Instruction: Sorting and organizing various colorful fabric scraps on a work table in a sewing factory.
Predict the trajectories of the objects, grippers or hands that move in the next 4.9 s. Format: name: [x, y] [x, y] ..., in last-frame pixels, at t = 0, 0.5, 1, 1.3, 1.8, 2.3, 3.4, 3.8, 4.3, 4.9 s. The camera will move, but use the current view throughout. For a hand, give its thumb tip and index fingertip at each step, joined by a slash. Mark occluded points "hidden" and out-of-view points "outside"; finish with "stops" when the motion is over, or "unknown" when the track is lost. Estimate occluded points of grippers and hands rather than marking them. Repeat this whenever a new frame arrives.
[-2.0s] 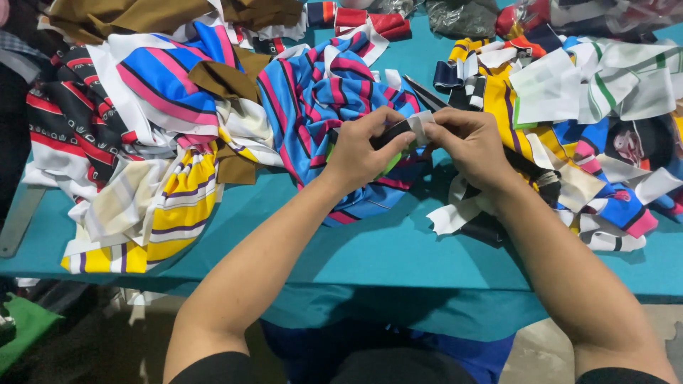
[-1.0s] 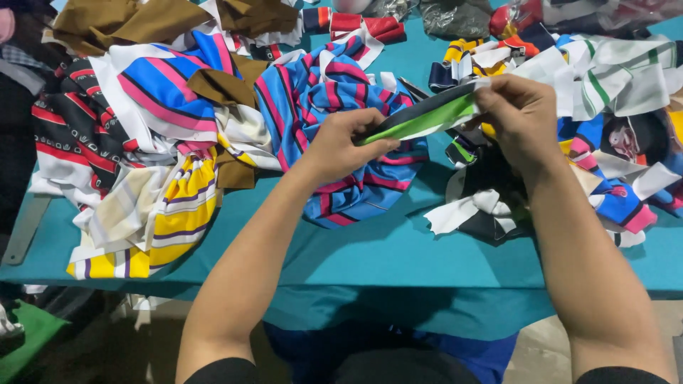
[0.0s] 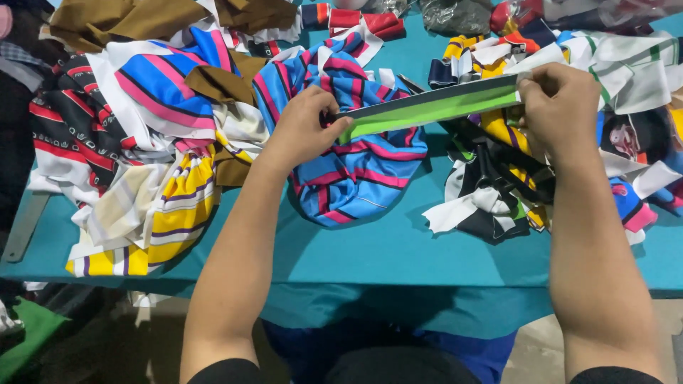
narrow green and black fabric strip with white ends: [432, 108] [414, 115] [402, 134] [406, 132] [449, 130] [443, 121] [415, 137] [414, 135] [422, 132] [389, 149]
left hand: [350, 120]/[336, 119] [336, 135]/[330, 120] [333, 164]/[336, 150] [341, 123]/[316, 126] [448, 140]/[447, 136] [403, 143]/[369, 147] [358, 156]/[354, 160] [358, 157]/[352, 162] [358, 156]/[354, 161] [358, 153]/[359, 154]
right hand: [524, 81]/[518, 89] [506, 80]/[500, 80] [479, 101]/[473, 103] [479, 102]/[483, 102] [493, 105]/[492, 106] [528, 76]/[529, 62] [499, 98]/[488, 104] [486, 97]/[487, 79] [503, 93]/[506, 99] [408, 120]/[407, 120]

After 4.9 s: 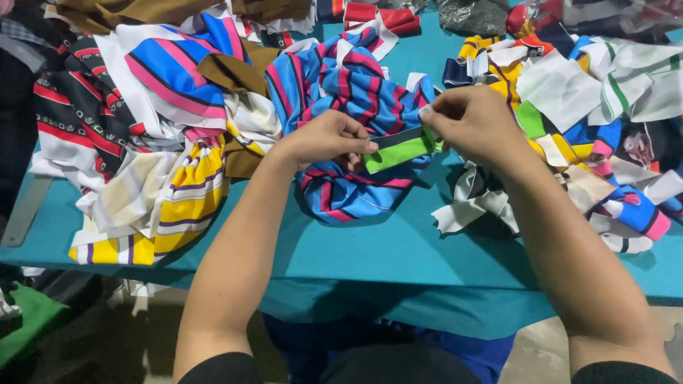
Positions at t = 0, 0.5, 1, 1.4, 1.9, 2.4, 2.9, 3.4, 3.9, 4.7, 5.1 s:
narrow green and black fabric strip with white ends: [403, 147] [374, 158] [376, 154] [368, 161] [411, 143] [396, 145] [399, 142] [400, 144] [409, 131] [384, 148] [380, 148]
left hand: [372, 150]/[372, 151] [368, 145]/[370, 149] [370, 127]/[371, 142] [376, 148]/[374, 149] [384, 147]/[402, 135] [393, 148]/[398, 140] [378, 134]/[382, 128] [377, 137]/[377, 132] [374, 132]/[378, 124] [374, 137]/[381, 128] [371, 138]/[377, 128]
right hand: [426, 119]/[423, 119] [377, 145]/[373, 146] [384, 147]/[369, 146] [369, 153]/[374, 145] [398, 153]/[384, 118] [400, 156]/[387, 142] [401, 153]/[394, 136] [421, 153]/[409, 141] [431, 122]/[429, 125] [389, 134]/[393, 127] [377, 141]/[378, 137]

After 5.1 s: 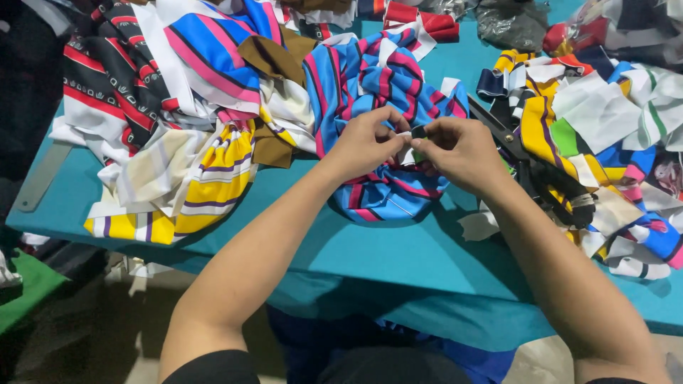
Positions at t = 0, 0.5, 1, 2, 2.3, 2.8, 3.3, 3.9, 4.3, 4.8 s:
narrow green and black fabric strip with white ends: [414, 149] [405, 154] [435, 155] [438, 151] [438, 151] [433, 148] [433, 149] [432, 148] [430, 145] [431, 142]
left hand: [406, 139]/[413, 129] [412, 134]/[411, 132] [424, 154]/[444, 146] [428, 165]/[428, 163] [434, 151]/[434, 135] [419, 148]/[425, 139] [416, 137]/[418, 126] [422, 146]/[427, 133] [414, 144]/[422, 132] [420, 144]/[432, 131]
right hand: [414, 142]/[414, 138] [416, 150]/[407, 143] [429, 163]/[413, 123] [442, 137]/[435, 130] [443, 137]/[438, 127] [430, 151]/[426, 136] [441, 147]/[431, 132] [456, 155]/[423, 137] [454, 150]/[420, 143] [431, 149]/[427, 132]

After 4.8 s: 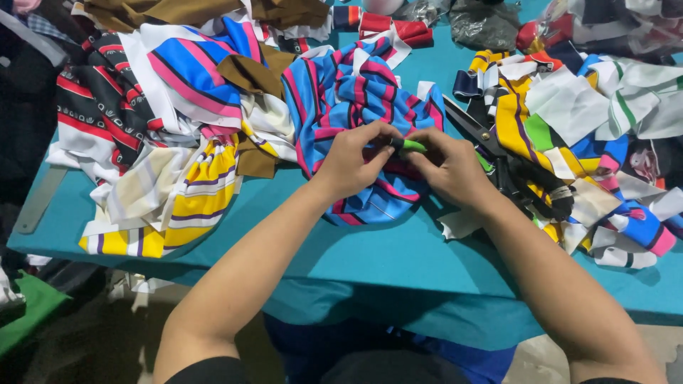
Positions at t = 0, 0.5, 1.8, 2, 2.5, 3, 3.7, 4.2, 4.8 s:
narrow green and black fabric strip with white ends: [407, 145] [406, 144] [402, 149] [392, 148] [412, 145] [483, 93] [665, 26] hidden hidden
left hand: [395, 148]/[406, 134] [396, 154]/[405, 135] [389, 152]/[396, 146] [386, 148]/[397, 140] [404, 146]/[407, 138] [479, 86]/[484, 76] [471, 127]/[479, 124] [476, 128]/[481, 126] [481, 143]/[491, 134]
right hand: [408, 152]/[402, 136] [408, 153]/[401, 141] [413, 146]/[409, 137] [396, 158]/[394, 151] [403, 151]/[408, 136] [488, 97]/[483, 89] [671, 36]/[673, 51] [536, 155]/[546, 118] [614, 110]/[622, 80]

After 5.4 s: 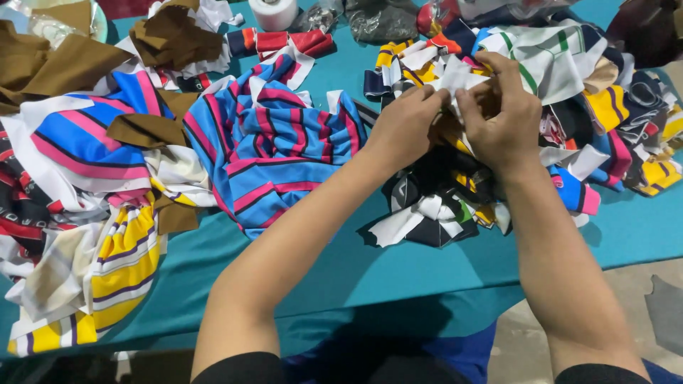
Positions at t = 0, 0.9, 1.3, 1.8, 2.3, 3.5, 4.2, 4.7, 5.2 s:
wide green, black and white fabric scrap: [459, 85] [417, 111] [416, 114] [356, 156] [332, 161] [312, 173] [331, 169] [317, 168] [329, 172]
left hand: [435, 129]/[446, 100] [409, 129]/[405, 106] [344, 107]/[344, 137] [294, 157]/[302, 163] [283, 137]/[289, 133] [243, 135]/[249, 123] [321, 178]/[319, 156] [278, 144]/[298, 143] [295, 151]/[307, 138]
right hand: [458, 91]/[477, 56] [431, 141]/[423, 97] [497, 97]/[487, 59] [425, 130]/[421, 79] [330, 173]/[330, 199] [312, 197]/[321, 200] [343, 177]/[325, 125] [315, 179]/[314, 171] [319, 173]/[319, 144]

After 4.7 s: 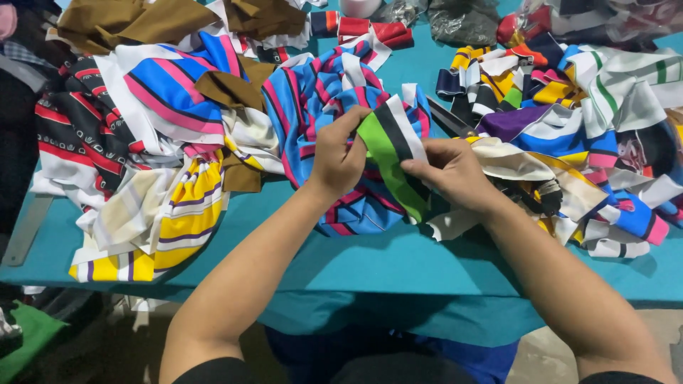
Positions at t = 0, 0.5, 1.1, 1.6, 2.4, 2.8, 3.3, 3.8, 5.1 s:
wide green, black and white fabric scrap: [397, 151] [408, 158] [391, 140] [386, 153] [392, 156] [409, 173] [408, 153] [408, 158] [413, 161]
left hand: [365, 122]/[385, 125] [379, 131]/[396, 121] [352, 96]/[370, 104] [334, 117]/[329, 68] [356, 117]/[366, 113] [408, 163]/[417, 144] [395, 138]/[404, 130] [413, 179]/[394, 162] [404, 168]/[388, 173]
right hand: [395, 162]/[394, 154] [400, 156]/[405, 129] [405, 160]/[408, 155] [406, 158]/[397, 152] [405, 170]/[406, 164] [400, 175]/[404, 173] [415, 134]/[410, 139] [420, 130]/[419, 126] [436, 153]/[423, 146]

